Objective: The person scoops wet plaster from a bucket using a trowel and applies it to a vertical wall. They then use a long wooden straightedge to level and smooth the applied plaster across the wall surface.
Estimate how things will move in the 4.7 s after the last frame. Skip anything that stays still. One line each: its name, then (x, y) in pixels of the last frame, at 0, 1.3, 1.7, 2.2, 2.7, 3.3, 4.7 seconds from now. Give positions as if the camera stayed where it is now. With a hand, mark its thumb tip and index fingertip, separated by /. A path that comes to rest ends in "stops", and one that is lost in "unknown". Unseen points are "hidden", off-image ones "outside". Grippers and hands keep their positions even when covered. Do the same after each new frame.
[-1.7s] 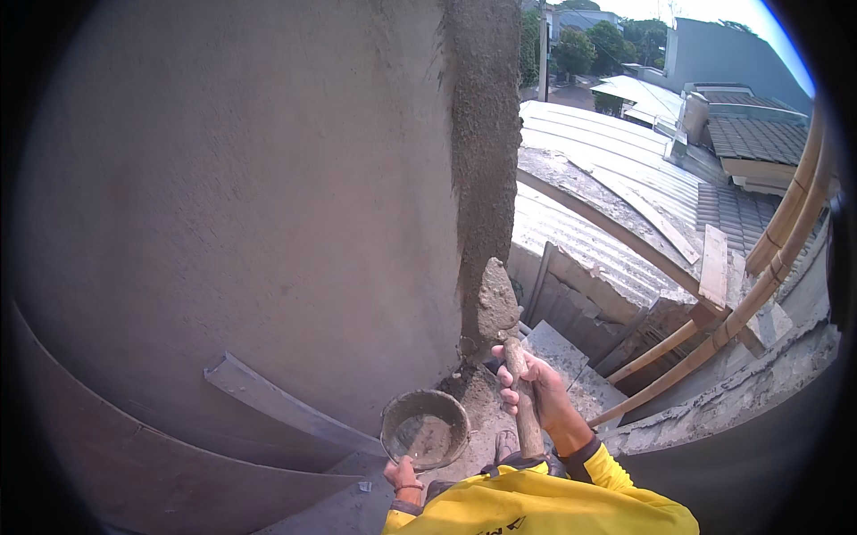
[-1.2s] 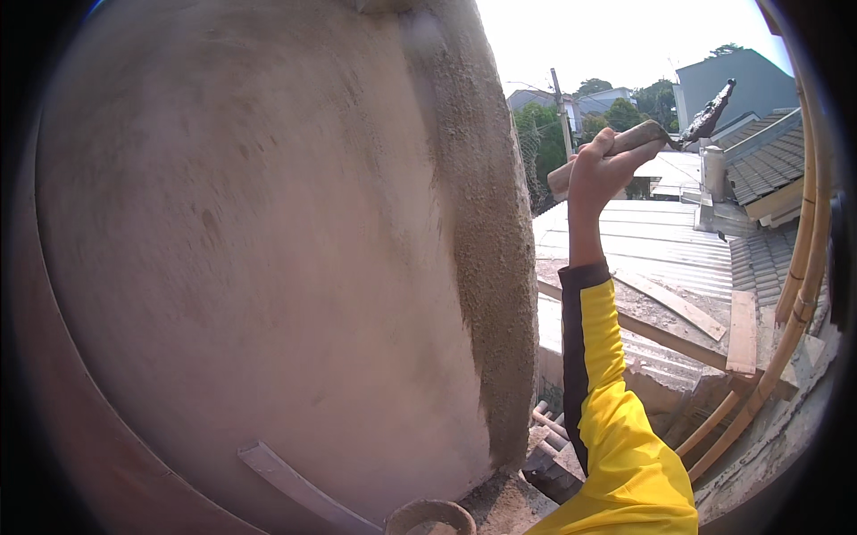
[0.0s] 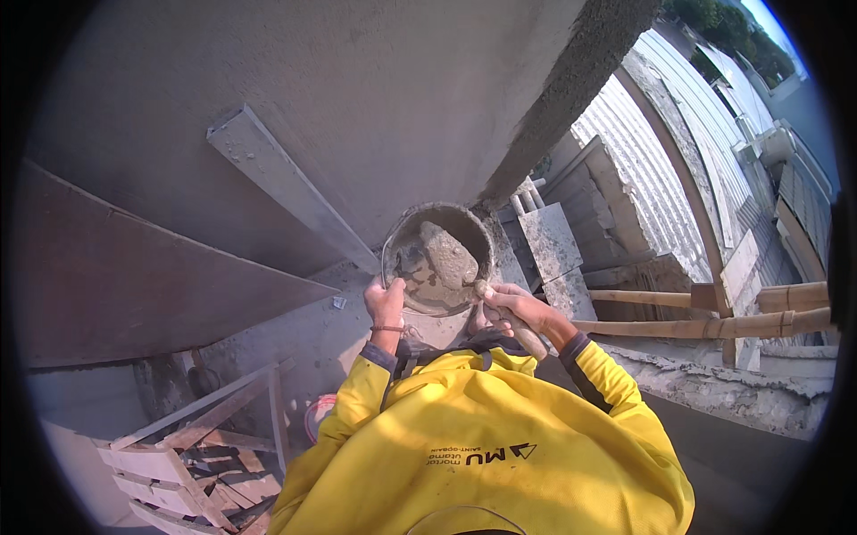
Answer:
round plaster bucket: (438, 258) (416, 254) (420, 282) (411, 259) (390, 221) (430, 240) (385, 239)
wooden-handled trowel: (479, 286) (494, 256) (455, 304) (496, 258) hidden (576, 161) (815, 149)
left hand: (399, 281)/(398, 275) (386, 276)/(378, 273) (392, 293)/(383, 287) (379, 288)/(376, 282) (379, 262)/(370, 257) (396, 269)/(391, 264) (369, 277)/(361, 274)
right hand: (485, 292)/(475, 301) (501, 276)/(505, 261) (462, 303)/(462, 310) (508, 275)/(485, 259) unknown

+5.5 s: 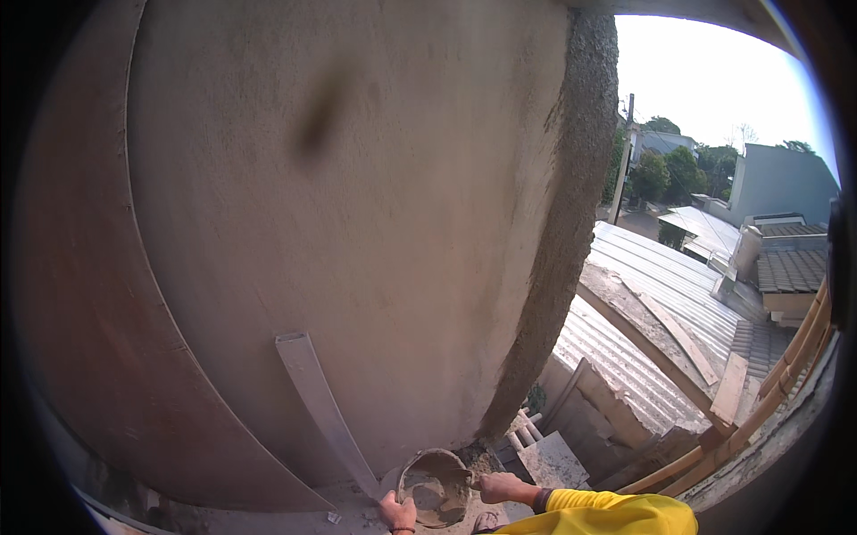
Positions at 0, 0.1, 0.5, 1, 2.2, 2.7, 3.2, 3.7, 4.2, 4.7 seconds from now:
round plaster bucket: (434, 487) (428, 491) (434, 470) hidden (430, 489) (452, 455) (393, 479) (412, 491) (459, 484) (444, 470)
wooden-handled trowel: (467, 477) (455, 489) (431, 488) (654, 302) (452, 492) (520, 458) (718, 269) (516, 457) (474, 499) (558, 445)
left hand: (408, 500)/(400, 494) (410, 499)/(400, 490) (393, 496)/(388, 489) (384, 471)/(378, 467) (400, 496)/(395, 491) (419, 467)/(413, 462) (373, 488)/(366, 489) (382, 504)/(378, 500) (428, 489)/(423, 476) (415, 485)/(406, 475)
right hand: (474, 490)/(482, 484) (464, 497)/(472, 497) (463, 497)/(453, 505) (640, 312)/(640, 300) (459, 509)/(461, 509) (527, 464)/(509, 463) (688, 260)/(709, 265) (522, 480)/(524, 461) (478, 512)/(481, 515) (565, 457)/(546, 450)

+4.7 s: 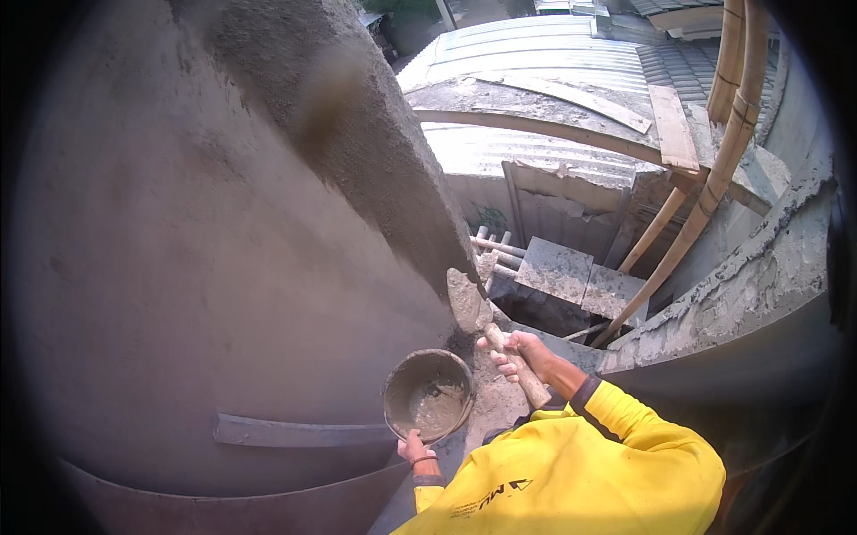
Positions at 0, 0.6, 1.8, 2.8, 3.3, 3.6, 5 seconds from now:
round plaster bucket: (428, 396) (417, 440) (428, 388) (446, 426) (447, 399) (431, 376) (441, 398)
wooden-handled trowel: (490, 332) (448, 132) (464, 361) (485, 376) (478, 395) (463, 374) (477, 389)
left hand: (415, 430)/(405, 424) (414, 469)/(405, 467) (419, 420)/(410, 416) (431, 453)/(425, 450) (421, 419)/(411, 403) (411, 408)/(406, 403) (422, 424)/(409, 404)
right hand: (505, 342)/(483, 342) (491, 167)/(488, 148) (475, 368)/(454, 373) (502, 392)/(501, 378) (481, 401)/(492, 404) (470, 376)/(464, 386) (484, 401)/(492, 397)

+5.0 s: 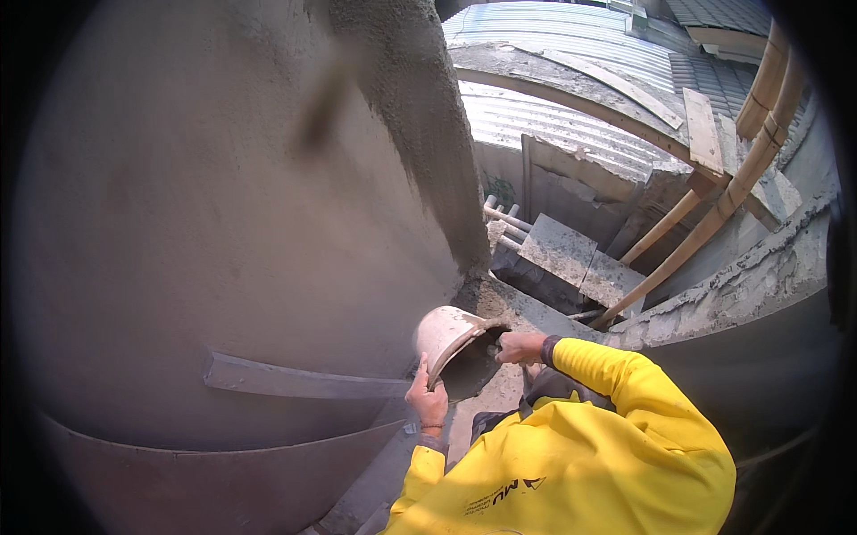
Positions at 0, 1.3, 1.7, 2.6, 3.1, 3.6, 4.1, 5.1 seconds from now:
round plaster bucket: (459, 352) (434, 388) (459, 363) (446, 358) (452, 349) (438, 329) (424, 371) (466, 319)
wooden-handled trowel: (493, 348) (507, 275) (482, 345) (461, 373) (477, 356) (485, 334) (616, 151) (494, 325)
left hand: (436, 378)/(424, 355) (423, 416)/(414, 412) (438, 390)/(429, 386) (416, 371)/(413, 378) (427, 358)/(421, 346) (410, 352)/(402, 352) (403, 398)/(396, 400) (445, 338)/(435, 318)
right hand: (499, 360)/(507, 358) (530, 297)/(516, 275) (504, 360)/(499, 348) (476, 388)/(477, 378) (481, 366)/(486, 368) (487, 336)/(479, 347) (565, 177)/(601, 152) (503, 333)/(505, 331)

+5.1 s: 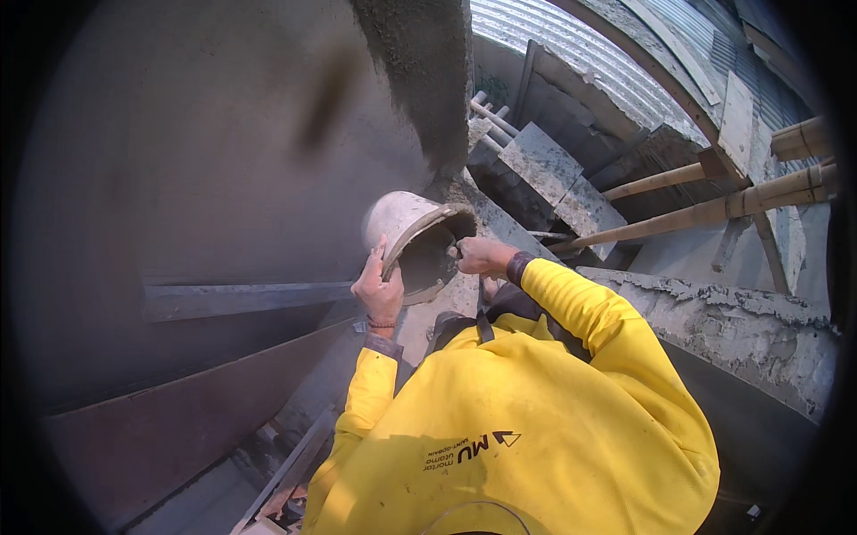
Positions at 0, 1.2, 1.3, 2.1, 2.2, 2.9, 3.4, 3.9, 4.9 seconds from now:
round plaster bucket: (419, 245) (364, 312) (366, 309) (410, 243) (414, 235) (408, 213) (388, 225) (378, 236) (410, 212)
wooden-handled trowel: (453, 250) (493, 111) (486, 151) (432, 259) (430, 225) (432, 209) (390, 226) (405, 254) (422, 254)
left hand: (391, 263)/(383, 240) (342, 347)/(335, 352) (343, 340)/(336, 345) (372, 253)/(362, 257) (374, 242)/(364, 246) (368, 228)/(362, 233) (342, 247)/(336, 254) (332, 253)/(327, 258) (359, 221)/(348, 214)
right hand: (461, 263)/(464, 258) (508, 142)/(506, 114) (507, 170)/(503, 144) (442, 271)/(437, 258) (441, 253)/(439, 241) (457, 240)/(447, 216) (413, 259)/(406, 229) (422, 281)/(417, 250) (434, 256)/(421, 266)

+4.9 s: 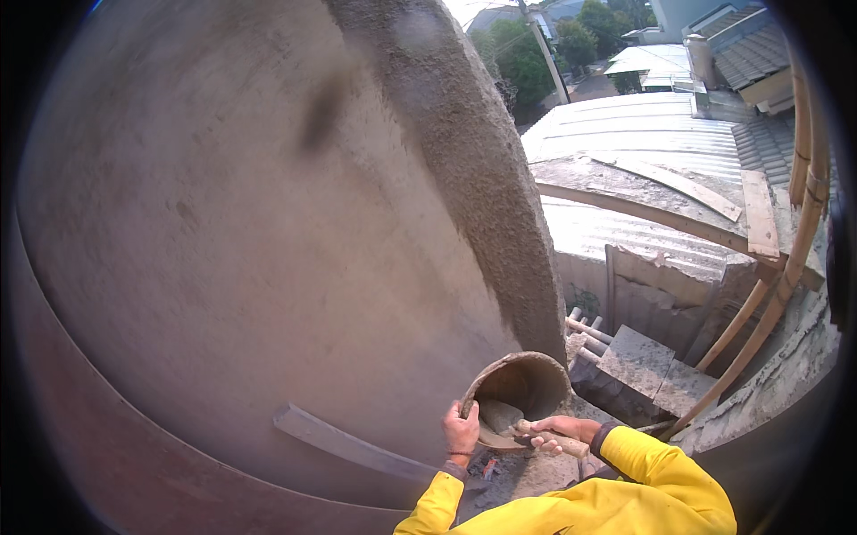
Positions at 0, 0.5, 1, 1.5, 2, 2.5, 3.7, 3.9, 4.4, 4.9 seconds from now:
round plaster bucket: (516, 399) (467, 447) (461, 497) (491, 455) (481, 452) (492, 412) (476, 509) (480, 489) (462, 464) (458, 444)
wooden-handled trowel: (524, 427) (627, 276) (527, 229) (525, 452) (527, 445) (503, 440) (554, 426) (524, 474) (477, 453) (466, 453)
left hand: (477, 404)/(468, 400) (441, 461)/(431, 466) (437, 514)/(427, 519) (461, 468)/(453, 469) (462, 462)/(454, 449) (448, 420)/(442, 420) (452, 519)/(446, 524) (451, 500)/(445, 504) (427, 475)/(422, 474) (416, 457)/(412, 456)
right hand: (533, 427)/(523, 436) (615, 311)/(623, 276) (569, 252)/(559, 215) (546, 475)/(537, 450) (533, 464)/(532, 450) (518, 442)/(501, 449) (573, 448)/(567, 424) (548, 494)/(539, 472) (501, 482)/(490, 459) (498, 472)/(484, 448)

